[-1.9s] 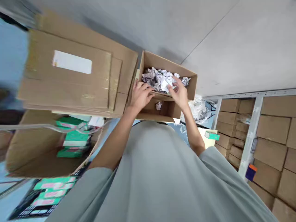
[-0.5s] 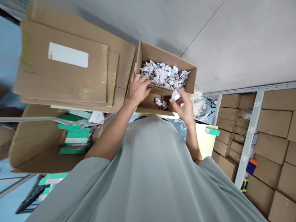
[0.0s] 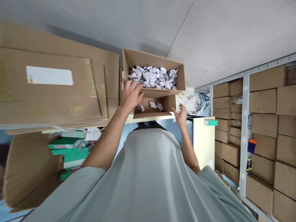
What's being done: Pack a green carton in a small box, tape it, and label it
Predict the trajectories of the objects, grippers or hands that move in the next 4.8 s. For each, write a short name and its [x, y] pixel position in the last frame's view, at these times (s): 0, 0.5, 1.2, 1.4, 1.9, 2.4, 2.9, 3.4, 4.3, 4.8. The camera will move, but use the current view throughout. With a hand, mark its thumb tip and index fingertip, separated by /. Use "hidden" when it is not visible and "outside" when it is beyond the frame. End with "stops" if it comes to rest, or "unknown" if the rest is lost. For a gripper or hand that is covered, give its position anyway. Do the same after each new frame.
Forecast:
small cardboard box: [154, 105] [152, 108] [205, 141] [208, 144] [214, 147] [213, 147] [213, 147] [213, 147] [214, 147] [213, 141]
green carton: [211, 123] [211, 123] [211, 123] [211, 123] [211, 123] [212, 124] [233, 148] [210, 145] [213, 146] [210, 139]
crumpled paper ball: [153, 105] [159, 109] [202, 142] [205, 145] [206, 145] [206, 145] [206, 145] hidden hidden hidden
crumpled paper ball: [140, 108] [150, 106] [206, 136] [208, 139] [208, 139] [208, 139] [208, 139] hidden hidden hidden
left hand: [144, 93]/[146, 85] [145, 114]/[131, 103] [202, 138]/[205, 129] [206, 141]/[209, 133] [213, 129]/[212, 120] [210, 127]/[210, 124] [230, 145]/[236, 145] [209, 139]/[211, 141] [215, 137]/[213, 134] [210, 131]/[208, 131]
right hand: [173, 108]/[178, 104] [175, 113]/[174, 117] [213, 155]/[207, 154] [216, 158]/[210, 157] [219, 161]/[213, 162] [223, 165]/[215, 165] [235, 161]/[241, 161] [210, 154]/[212, 151] [213, 160]/[212, 160] [216, 153]/[213, 154]

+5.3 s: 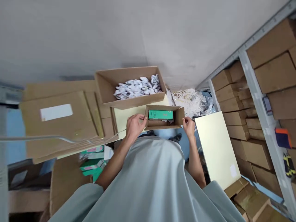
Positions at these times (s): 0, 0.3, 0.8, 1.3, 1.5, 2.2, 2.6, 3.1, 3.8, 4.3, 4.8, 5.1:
small cardboard box: [164, 117] [141, 117] [133, 115] [133, 115] [134, 114] [137, 114] [135, 115] [136, 117] [136, 116] [196, 132] [234, 150] [234, 147]
green carton: [160, 115] [140, 115] [137, 113] [137, 113] [137, 113] [137, 113] [137, 113] [137, 113] [140, 114] [188, 129] [222, 143] [224, 145]
crumpled paper ball: hidden hidden hidden hidden [137, 86] [154, 117] [154, 117] [154, 117] [153, 118] [195, 138] [226, 155] [226, 153]
crumpled paper ball: hidden hidden hidden hidden hidden hidden [143, 80] [142, 106] [131, 115] [185, 126] [224, 139] [226, 140]
left hand: [146, 118]/[145, 119] [119, 122]/[119, 124] [116, 109]/[112, 101] [117, 107]/[117, 98] [116, 107]/[116, 98] [121, 108]/[116, 97] [119, 108]/[116, 98] [121, 109]/[116, 98] [120, 127]/[118, 127] [178, 130]/[177, 129] [220, 138]/[219, 137] [223, 145]/[223, 141]
right hand: [183, 119]/[182, 121] [164, 112]/[164, 115] [125, 88]/[125, 85] [111, 92]/[112, 91] [125, 88]/[129, 85] [137, 88]/[138, 84] [140, 85]/[141, 84] [137, 112]/[140, 110] [164, 116]/[164, 118] [206, 142]/[205, 144] [233, 163]/[229, 163] [227, 158]/[226, 157]

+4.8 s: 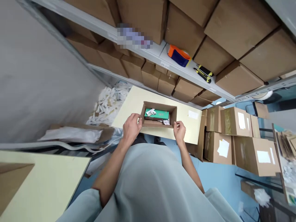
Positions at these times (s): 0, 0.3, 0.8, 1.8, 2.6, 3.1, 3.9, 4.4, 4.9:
small cardboard box: [159, 115] [160, 113] [160, 109] [160, 112] [158, 107] stops
orange and blue tape dispenser: [179, 55] [179, 55] [179, 55] [179, 55] [174, 52] [175, 53] [155, 93] [153, 100] [158, 108]
crumpled paper ball: [150, 112] [156, 109] [156, 109] hidden hidden hidden hidden hidden hidden
left hand: [140, 119]/[141, 118] [152, 120]/[151, 116] [153, 115]/[153, 105] [152, 110]/[152, 109] [172, 69]/[175, 68] [164, 78]/[168, 75] [149, 105]/[151, 103] [143, 89]/[146, 89] [145, 98]/[147, 101]
right hand: [175, 122]/[174, 124] [168, 124]/[170, 122] [169, 118]/[172, 116] [171, 114]/[171, 115] [178, 59]/[177, 55] [177, 61]/[178, 57] [150, 99]/[152, 101] [155, 111]/[158, 109] [161, 118]/[167, 118]

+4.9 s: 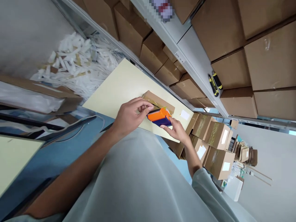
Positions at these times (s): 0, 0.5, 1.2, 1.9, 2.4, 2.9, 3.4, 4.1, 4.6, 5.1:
small cardboard box: [157, 104] [157, 104] [157, 104] [154, 106] [158, 109] [157, 110] [154, 110] [162, 112] [160, 110] [160, 110]
orange and blue tape dispenser: [160, 117] [171, 115] [165, 112] [166, 113] [173, 116] [181, 123] [181, 124] [182, 119] [198, 54] [199, 58]
left hand: [149, 106]/[150, 108] [138, 96]/[135, 99] [136, 100]/[136, 102] [145, 102]/[143, 102] [148, 101]/[142, 104] [147, 101]/[140, 104] [141, 103]/[140, 101] [154, 101]/[153, 96] [195, 65]/[199, 66] [147, 88]/[149, 85]
right hand: [159, 126]/[163, 125] [170, 119]/[173, 120] [165, 115]/[169, 118] [165, 118]/[169, 120] [175, 121]/[176, 121] [181, 128]/[183, 127] [181, 128]/[182, 130] [181, 121]/[182, 122] [198, 64]/[201, 61] [186, 95]/[193, 89]

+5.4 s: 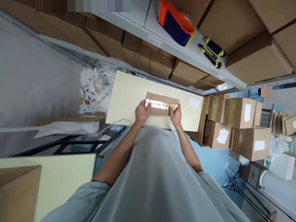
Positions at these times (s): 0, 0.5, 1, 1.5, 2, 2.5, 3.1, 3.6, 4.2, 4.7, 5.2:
small cardboard box: [162, 105] [161, 106] [148, 98] [142, 99] [143, 99] [143, 99] [143, 99] [143, 99] [143, 99] [143, 99] hidden
orange and blue tape dispenser: [176, 23] [176, 23] [176, 23] [176, 23] [173, 15] [167, 113] [177, 125] [180, 127] [173, 119] [171, 114] [172, 116]
right hand: [172, 107]/[179, 104] [173, 106]/[175, 103] [160, 114]/[159, 112] [171, 67]/[182, 56] [177, 34]/[180, 28] [167, 119]/[166, 115] [176, 129]/[175, 123] [179, 132]/[180, 127] [173, 124]/[176, 120] [170, 118]/[172, 116] [169, 121]/[170, 119]

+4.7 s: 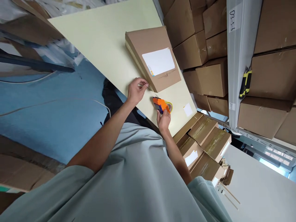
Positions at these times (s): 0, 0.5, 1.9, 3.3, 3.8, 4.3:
small cardboard box: [154, 60] hidden [160, 74] [169, 90] [165, 93] [160, 88]
orange and blue tape dispenser: [162, 106] [161, 109] [161, 102] hidden [172, 99] [170, 106]

